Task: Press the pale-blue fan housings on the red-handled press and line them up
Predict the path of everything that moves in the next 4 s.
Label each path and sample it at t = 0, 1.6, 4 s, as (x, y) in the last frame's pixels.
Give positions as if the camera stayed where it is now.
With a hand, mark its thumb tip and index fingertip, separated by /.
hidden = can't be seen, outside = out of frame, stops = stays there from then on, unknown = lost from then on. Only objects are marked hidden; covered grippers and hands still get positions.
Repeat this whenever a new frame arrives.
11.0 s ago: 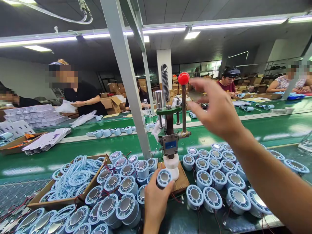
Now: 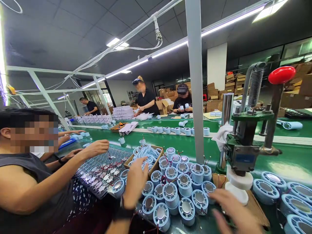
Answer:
pale-blue fan housing: hidden outside (231, 213)
right hand: (219, 208)/(208, 196) outside (285, 164)/(268, 134)

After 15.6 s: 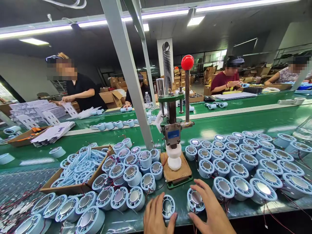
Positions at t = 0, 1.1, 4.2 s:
pale-blue fan housing: (195, 200) (170, 192) hidden
pale-blue plastic ring: (167, 207) (170, 189) hidden
left hand: (168, 214)/(163, 197) (172, 197)/(165, 178) (131, 189)/(132, 187)
right hand: (198, 213)/(190, 191) (192, 170)/(179, 148) unknown

